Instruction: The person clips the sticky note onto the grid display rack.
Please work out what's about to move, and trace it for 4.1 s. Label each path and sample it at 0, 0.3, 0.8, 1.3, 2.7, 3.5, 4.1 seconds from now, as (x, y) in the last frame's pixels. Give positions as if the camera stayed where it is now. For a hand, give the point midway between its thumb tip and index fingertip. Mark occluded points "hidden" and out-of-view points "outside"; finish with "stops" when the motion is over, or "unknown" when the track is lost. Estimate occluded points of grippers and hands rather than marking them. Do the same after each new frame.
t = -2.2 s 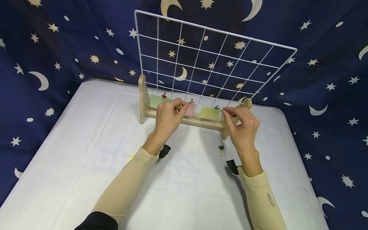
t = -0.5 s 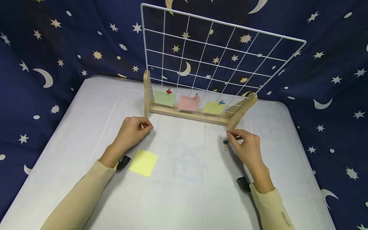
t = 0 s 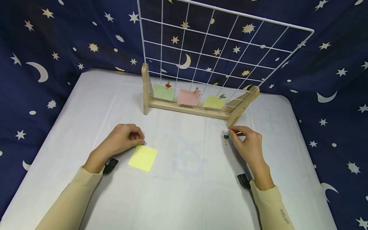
yellow sticky note: (143, 158) (143, 158) (143, 158) (146, 158) (148, 154) (156, 149) (174, 137)
small wooden clip with green decoration: (226, 139) (226, 139) (226, 139) (226, 140) (225, 138) (224, 125) (218, 112)
left hand: (148, 142) (143, 148) (142, 151) (143, 149) (145, 146) (149, 141) (160, 132)
right hand: (237, 129) (236, 130) (235, 131) (232, 134) (230, 138) (228, 125) (223, 112)

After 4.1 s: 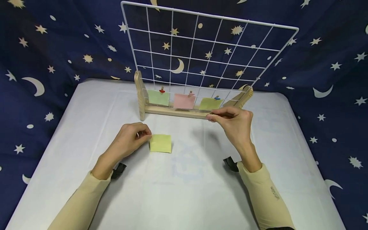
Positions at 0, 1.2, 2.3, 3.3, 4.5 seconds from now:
yellow sticky note: (160, 143) (192, 105) (202, 81) (204, 75) (203, 75)
small wooden clip with green decoration: (212, 114) (216, 87) (222, 65) hidden hidden
left hand: (156, 137) (187, 96) (197, 71) (202, 65) (201, 64)
right hand: (217, 114) (225, 85) (234, 63) (224, 57) (220, 56)

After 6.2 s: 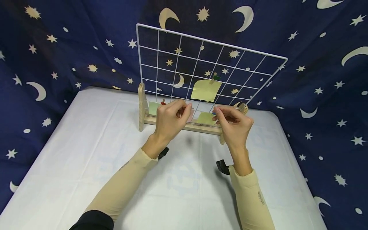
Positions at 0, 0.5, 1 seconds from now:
left hand: (194, 108) (181, 109) (169, 112)
right hand: (223, 109) (230, 118) (237, 126)

